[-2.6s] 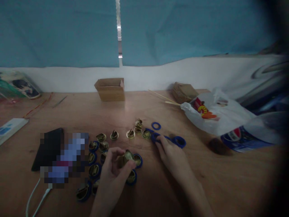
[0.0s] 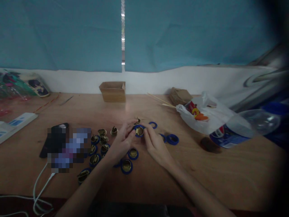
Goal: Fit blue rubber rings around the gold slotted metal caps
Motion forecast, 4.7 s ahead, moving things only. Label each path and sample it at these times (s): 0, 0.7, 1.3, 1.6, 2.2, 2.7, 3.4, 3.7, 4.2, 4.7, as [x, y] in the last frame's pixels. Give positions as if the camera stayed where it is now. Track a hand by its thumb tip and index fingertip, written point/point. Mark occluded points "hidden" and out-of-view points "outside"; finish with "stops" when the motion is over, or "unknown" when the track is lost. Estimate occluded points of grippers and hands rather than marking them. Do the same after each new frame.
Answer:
gold slotted metal cap: [139, 131] [136, 139] [135, 137] [134, 137] [134, 139] [131, 137] [131, 139] stops
blue rubber ring: [139, 131] [136, 139] [135, 137] [134, 137] [134, 139] [132, 137] [131, 139] stops
left hand: [138, 130]/[139, 122] [136, 136]/[141, 131] [134, 135]/[139, 130] [134, 136]/[137, 130] [131, 135]/[136, 136] [132, 132]/[134, 135] [135, 145]/[135, 134] [136, 145]/[135, 135] stops
right hand: [144, 130]/[138, 125] [141, 136]/[137, 133] [139, 134]/[139, 131] [139, 137]/[139, 130] [139, 136]/[136, 133] [135, 141]/[134, 134] [159, 148]/[163, 150] [159, 146]/[164, 147] [160, 146]/[164, 148] [161, 147]/[163, 150]

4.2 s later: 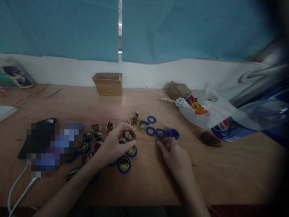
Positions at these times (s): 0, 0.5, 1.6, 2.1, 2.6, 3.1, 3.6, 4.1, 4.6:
blue rubber ring: [130, 136] [129, 137] [129, 136] [128, 136] [129, 136] [126, 137] [124, 139] [128, 138] [130, 138]
thin wire retaining ring: hidden hidden hidden hidden [159, 143] [148, 134] [141, 135] [142, 136] [140, 138]
left hand: [135, 141]/[135, 131] [134, 141]/[135, 132] [135, 140]/[133, 131] [135, 140]/[134, 131] [135, 140]/[134, 131] [135, 137]/[137, 134] [137, 136]/[140, 142] [141, 141]/[140, 137] [142, 150]/[134, 125]
right hand: [160, 141]/[163, 143] [161, 142]/[163, 145] [161, 143]/[168, 145] [161, 143]/[167, 143] [163, 144]/[163, 142] [147, 129]/[149, 125] [141, 129]/[142, 127] [144, 129]/[145, 137] [141, 129]/[142, 137]

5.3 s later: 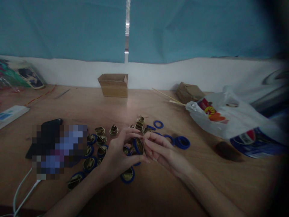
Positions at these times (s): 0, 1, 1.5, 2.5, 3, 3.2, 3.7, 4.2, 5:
gold slotted metal cap: [138, 146] [138, 144] [139, 145] [141, 147] [135, 149] [137, 153] [142, 159] [146, 164] [146, 164]
blue rubber ring: [136, 146] [136, 144] [137, 145] [138, 147] [137, 147] [140, 152] [143, 159] [146, 165] [146, 165]
blue rubber ring: [151, 129] [151, 129] [151, 129] [151, 129] [151, 129] [151, 129] [151, 129] [153, 129] [168, 128]
left hand: [147, 161]/[138, 133] [138, 151]/[143, 134] [136, 149]/[146, 143] [139, 153]/[143, 138] [142, 151]/[142, 132] [144, 155]/[144, 133] [159, 186]/[162, 184] [149, 135]/[148, 131] [153, 141]/[151, 134]
right hand: [145, 140]/[144, 142] [143, 149]/[144, 151] [143, 150]/[138, 149] [139, 145]/[146, 141] [163, 124]/[166, 124] [164, 121]/[167, 123] [175, 118]/[175, 121] [157, 131]/[156, 129] [172, 119]/[164, 129]

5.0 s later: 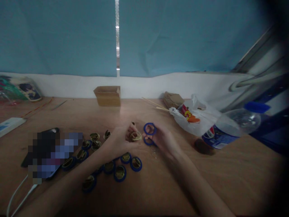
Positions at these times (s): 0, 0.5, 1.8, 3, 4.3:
gold slotted metal cap: [135, 136] [134, 141] [133, 139] [131, 135] [128, 135]
blue rubber ring: [150, 128] [135, 141] [132, 138] [131, 135] [127, 135]
left hand: [139, 140]/[137, 134] [137, 147]/[137, 136] [131, 141]/[135, 130] [131, 140]/[131, 130] [131, 138]/[130, 129]
right hand: [152, 120]/[148, 129] [136, 131]/[137, 137] [138, 133]/[133, 137] [135, 136]/[132, 133] [135, 137]/[131, 135]

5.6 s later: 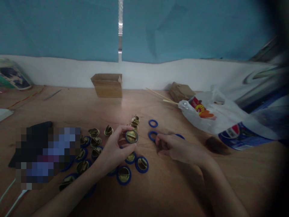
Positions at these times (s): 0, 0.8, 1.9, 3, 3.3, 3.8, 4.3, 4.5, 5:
gold slotted metal cap: [131, 136] [131, 136] [132, 137] [135, 140] [135, 140] [135, 143] [135, 143] stops
blue rubber ring: [131, 137] [131, 137] [132, 138] [136, 140] [136, 140] [138, 143] [137, 142] [136, 141] [134, 140]
thin wire retaining ring: hidden [149, 145] [149, 144] [144, 140] [141, 141] hidden hidden hidden hidden
left hand: [137, 144]/[134, 132] [137, 144]/[134, 132] [136, 145]/[135, 133] [141, 149]/[138, 133] [141, 149]/[139, 133] [141, 150]/[138, 135] [140, 149]/[138, 134] [139, 147]/[138, 133] [136, 142]/[138, 135]
right hand: [160, 152]/[159, 149] [151, 145]/[152, 149] [151, 137]/[154, 141] [146, 134]/[144, 141] [142, 138]/[142, 141] [139, 140]/[141, 140] [139, 139]/[141, 143] [140, 136]/[142, 142] [139, 137]/[143, 145]

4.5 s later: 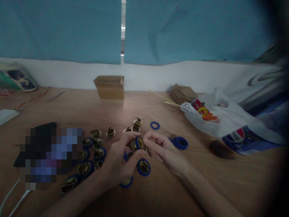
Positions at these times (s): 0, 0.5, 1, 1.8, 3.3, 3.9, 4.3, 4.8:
gold slotted metal cap: [138, 144] [138, 143] [138, 143] [140, 145] [127, 142] [130, 145] stops
blue rubber ring: [138, 143] [136, 142] [136, 142] [140, 145] [129, 142] [130, 146] stops
blue rubber ring: hidden hidden hidden hidden [151, 136] [152, 128] [147, 133] [149, 137]
left hand: [142, 150]/[140, 135] [139, 144]/[140, 137] [139, 146]/[139, 138] [144, 153]/[140, 137] [134, 146]/[131, 141] [129, 134]/[133, 131] [128, 135]/[132, 127] [133, 137]/[133, 125]
right hand: [142, 138]/[145, 145] [141, 139]/[145, 147] [141, 139]/[145, 148] [142, 139]/[147, 138] [152, 140]/[151, 141] [153, 132]/[152, 133] [151, 129]/[151, 137] [151, 129]/[148, 140]

